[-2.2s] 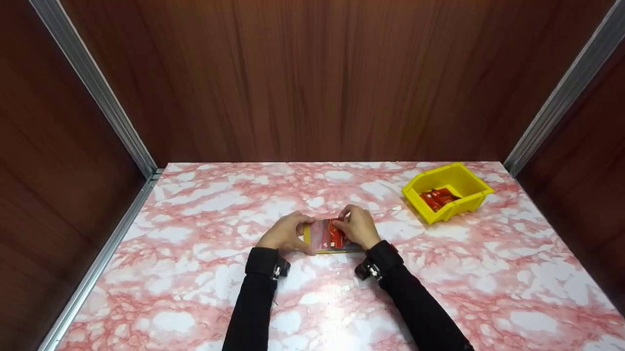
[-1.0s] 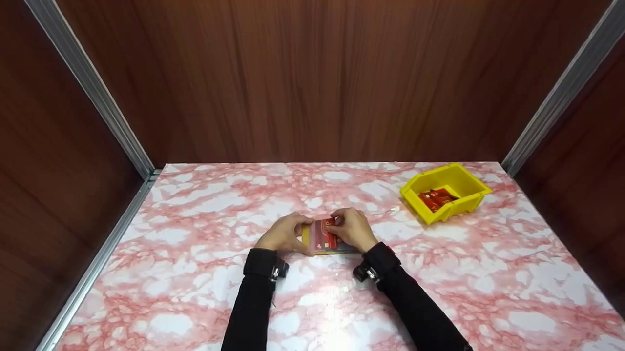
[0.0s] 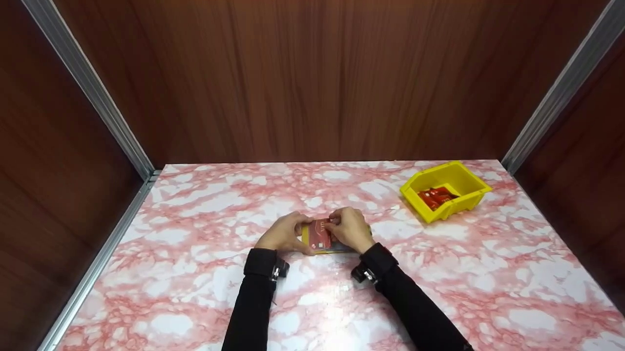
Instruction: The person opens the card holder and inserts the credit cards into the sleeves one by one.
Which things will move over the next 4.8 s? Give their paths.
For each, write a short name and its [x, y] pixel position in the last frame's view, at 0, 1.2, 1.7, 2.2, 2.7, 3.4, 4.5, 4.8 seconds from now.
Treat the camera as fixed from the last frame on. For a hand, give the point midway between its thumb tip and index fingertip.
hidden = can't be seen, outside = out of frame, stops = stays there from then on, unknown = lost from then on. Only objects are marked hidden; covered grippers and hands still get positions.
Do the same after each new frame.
right hand: [331, 218] [326, 229] [351, 206] [366, 198] [355, 227] [355, 230] [440, 191] [444, 194]

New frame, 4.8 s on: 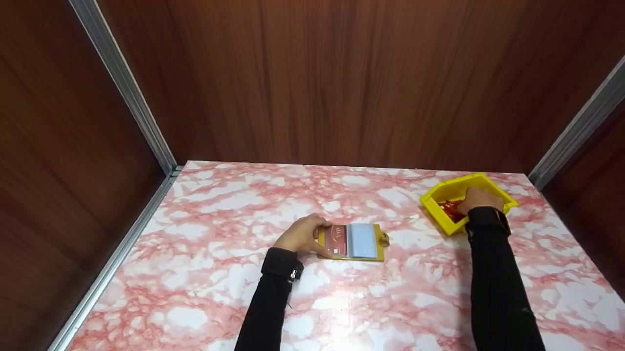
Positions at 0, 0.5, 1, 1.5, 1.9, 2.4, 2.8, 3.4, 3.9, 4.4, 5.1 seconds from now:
red VIP card: hidden [452, 206] [452, 201] [466, 190] [480, 186] [462, 192] [456, 194] [440, 196] [425, 198] [396, 203] [359, 217]
left hand: [337, 238] [336, 238] [337, 238] [337, 238] [337, 238] [337, 238] [337, 239] [337, 239] [336, 238] [338, 232] [352, 210]
right hand: [467, 206] [455, 206] [462, 196] [481, 179] [495, 169] [478, 177] [472, 181] [458, 180] [440, 184] [411, 187] [372, 197]

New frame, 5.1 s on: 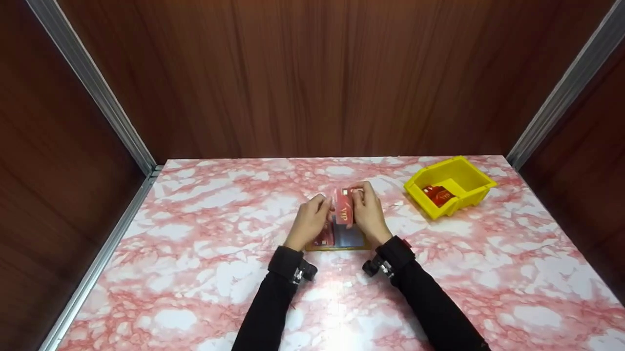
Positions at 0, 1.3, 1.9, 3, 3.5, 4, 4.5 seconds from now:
red VIP card: [344, 207] [329, 227] [340, 229] [349, 231] [348, 231] [349, 228] [340, 224]
left hand: [336, 201] [329, 218] [341, 220] [350, 237] [343, 236] [333, 229] [331, 228]
right hand: [356, 186] [358, 227] [358, 227] [355, 229] [352, 229] [351, 224] [347, 215]

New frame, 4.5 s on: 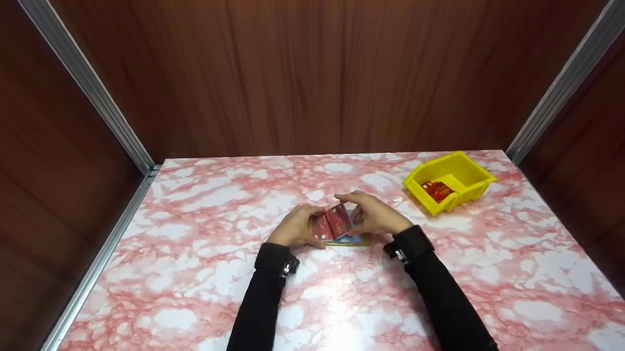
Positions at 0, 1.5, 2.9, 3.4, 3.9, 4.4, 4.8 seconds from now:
red VIP card: hidden hidden hidden [431, 183] [438, 184] [448, 172] [453, 171]
right hand: [345, 212] [326, 218] [438, 187] [435, 178] [443, 168] [459, 155] [457, 154]

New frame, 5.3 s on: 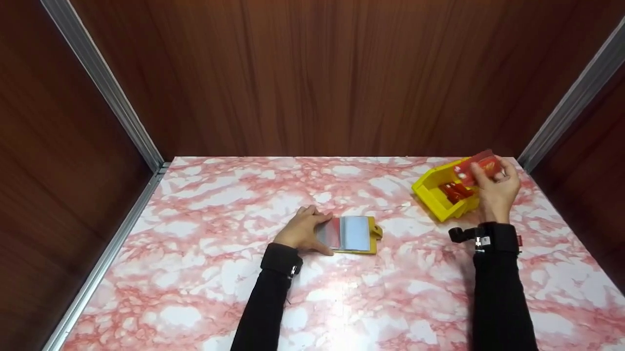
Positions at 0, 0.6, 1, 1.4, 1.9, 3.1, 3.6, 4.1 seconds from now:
red VIP card: [478, 168] [477, 176] [455, 177] [437, 178] [360, 208] [348, 228] [349, 230] [343, 231]
right hand: [488, 156] [493, 168] [471, 167] [449, 168] [371, 192] [351, 214] stops

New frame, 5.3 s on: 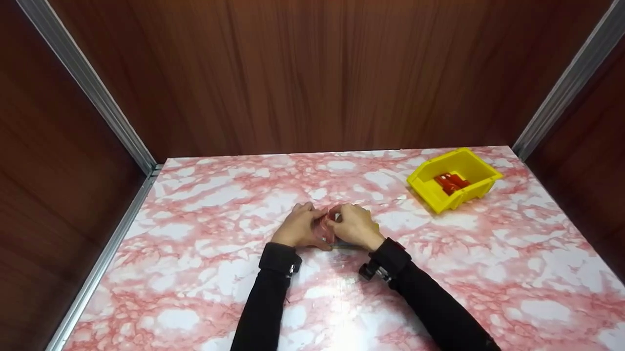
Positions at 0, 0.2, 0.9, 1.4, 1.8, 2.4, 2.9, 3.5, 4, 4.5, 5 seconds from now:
red VIP card: hidden hidden hidden hidden hidden hidden [440, 182] [446, 173] [457, 167] [457, 169] [425, 173]
right hand: [332, 216] [331, 219] [337, 212] [358, 194] [400, 166] [452, 168] [451, 186] [452, 169] [475, 148] [474, 156] [442, 158]

